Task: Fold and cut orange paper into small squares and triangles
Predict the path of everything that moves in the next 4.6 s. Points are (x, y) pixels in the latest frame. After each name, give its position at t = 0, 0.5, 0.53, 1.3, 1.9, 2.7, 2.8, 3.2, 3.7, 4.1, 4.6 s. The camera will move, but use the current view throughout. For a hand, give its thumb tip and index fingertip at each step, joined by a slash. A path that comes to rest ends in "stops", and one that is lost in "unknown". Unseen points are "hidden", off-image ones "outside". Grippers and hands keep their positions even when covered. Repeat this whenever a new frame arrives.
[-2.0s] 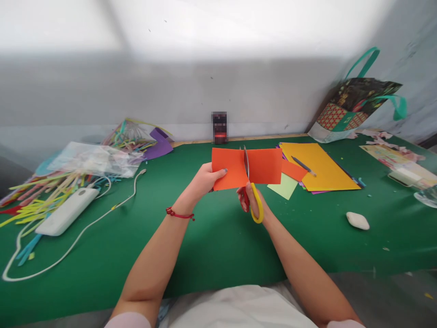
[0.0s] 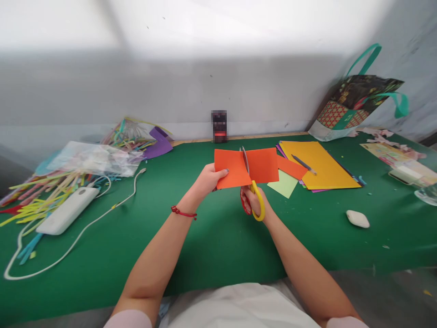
red and yellow handled scissors: (251, 184) (251, 183) (251, 183) (251, 180) (257, 177) (237, 189) stops
folded orange paper: (231, 169) (231, 169) (229, 168) (221, 181) (224, 174) (205, 160) (205, 160) (203, 159) (201, 158) (206, 159) (205, 159)
small orange paper square: (263, 166) (254, 177) stops
left hand: (229, 171)/(229, 174) (229, 171)/(229, 171) (228, 171)/(228, 170) (221, 184)/(220, 183) (221, 182)/(218, 186) (206, 173)/(206, 181) stops
right hand: (239, 182)/(246, 196) (239, 183)/(248, 198) (240, 182)/(248, 198) (236, 185)/(241, 189) (243, 178)/(245, 187) (230, 192)/(232, 202) (230, 192)/(232, 202) (230, 192)/(231, 202) stops

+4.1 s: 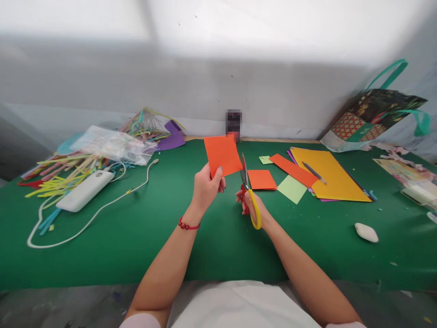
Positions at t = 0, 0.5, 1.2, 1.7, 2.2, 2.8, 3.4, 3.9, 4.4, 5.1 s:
right hand: (243, 191)/(236, 197) (244, 191)/(238, 200) (243, 190)/(239, 202) (243, 191)/(242, 204) (242, 191)/(243, 203) (243, 190)/(245, 203) (246, 188)/(240, 197) (245, 189)/(241, 197) (246, 188)/(244, 199) (243, 189)/(249, 201)

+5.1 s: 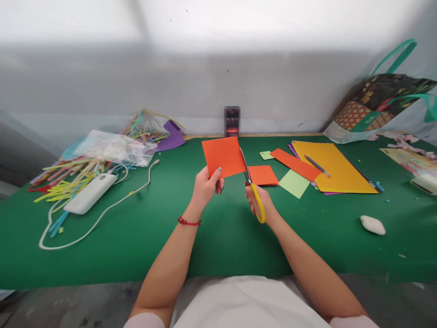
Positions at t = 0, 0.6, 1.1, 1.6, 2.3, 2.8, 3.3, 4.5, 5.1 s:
red and yellow handled scissors: (250, 182) (252, 181) hidden hidden (257, 180) (257, 180) (259, 179) (247, 201) (247, 201)
folded orange paper: (223, 157) (224, 157) (231, 162) (233, 164) (234, 164) (233, 164) (235, 166) (239, 169) (239, 172)
left hand: (224, 168)/(222, 171) (224, 169)/(222, 172) (229, 173)/(224, 181) (232, 174)/(226, 181) (232, 174)/(226, 181) (232, 174)/(226, 181) (234, 176)/(228, 182) (237, 178)/(230, 183) (225, 168)/(225, 176)

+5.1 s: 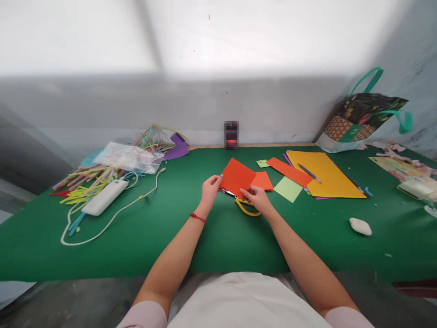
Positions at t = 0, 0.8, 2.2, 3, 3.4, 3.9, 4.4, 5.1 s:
folded orange paper: (237, 178) (225, 187) (242, 179) (249, 173) (240, 175) (231, 180) (212, 168) (213, 170)
left hand: (224, 174)/(225, 181) (216, 171)/(211, 185) (213, 169)/(210, 184) (226, 176)/(226, 181) (224, 177)/(224, 168) (228, 178)/(229, 180) (201, 170)/(205, 167) (201, 167)/(207, 170)
right hand: (240, 189)/(243, 194) (236, 195)/(234, 186) (251, 179)/(245, 182) (252, 177)/(252, 178) (247, 181)/(243, 178) (244, 192)/(239, 178) (251, 206)/(240, 197) (252, 209)/(245, 198)

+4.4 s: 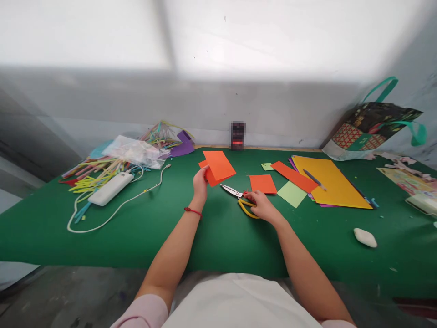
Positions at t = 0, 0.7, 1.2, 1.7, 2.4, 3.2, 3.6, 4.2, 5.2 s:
red and yellow handled scissors: (242, 198) (242, 197) (251, 180) (256, 183) (254, 186) (260, 183) stops
folded orange paper: (218, 168) (219, 169) (207, 165) (221, 149) (225, 156) (234, 159) stops
left hand: (207, 168)/(211, 166) (207, 166)/(212, 169) (204, 163)/(203, 162) (216, 147)/(217, 145) (218, 155)/(220, 154) (229, 158)/(229, 155) (228, 157)/(230, 152) (230, 155)/(229, 151) (238, 159)/(236, 155)
right hand: (253, 208)/(243, 199) (255, 212)/(248, 199) (245, 193)/(248, 181) (265, 180)/(241, 187) (262, 182)/(241, 190) (271, 179)/(247, 186) (269, 181)/(247, 188) stops

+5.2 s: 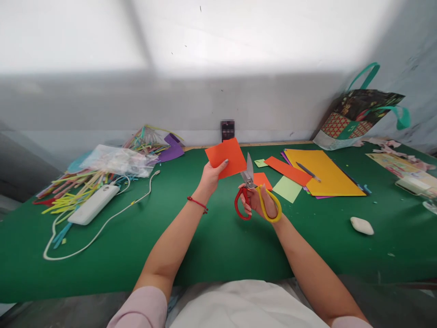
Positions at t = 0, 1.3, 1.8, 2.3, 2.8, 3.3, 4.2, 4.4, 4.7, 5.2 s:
folded orange paper: (226, 159) (223, 156) (228, 160) (231, 162) (231, 162) (230, 162) (232, 163) (232, 163) (229, 163) (232, 166)
left hand: (229, 159)/(227, 155) (225, 158)/(223, 154) (231, 163)/(229, 158) (233, 165)/(233, 161) (234, 165)/(233, 160) (233, 165)/(232, 161) (232, 161)/(233, 162) (232, 162)/(232, 164) (230, 163)/(230, 164) (234, 166)/(233, 165)
right hand: (260, 182)/(241, 189) (263, 186)/(243, 191) (268, 184)/(244, 190) (270, 183)/(246, 190) (267, 184)/(246, 189) (272, 181)/(248, 190) stops

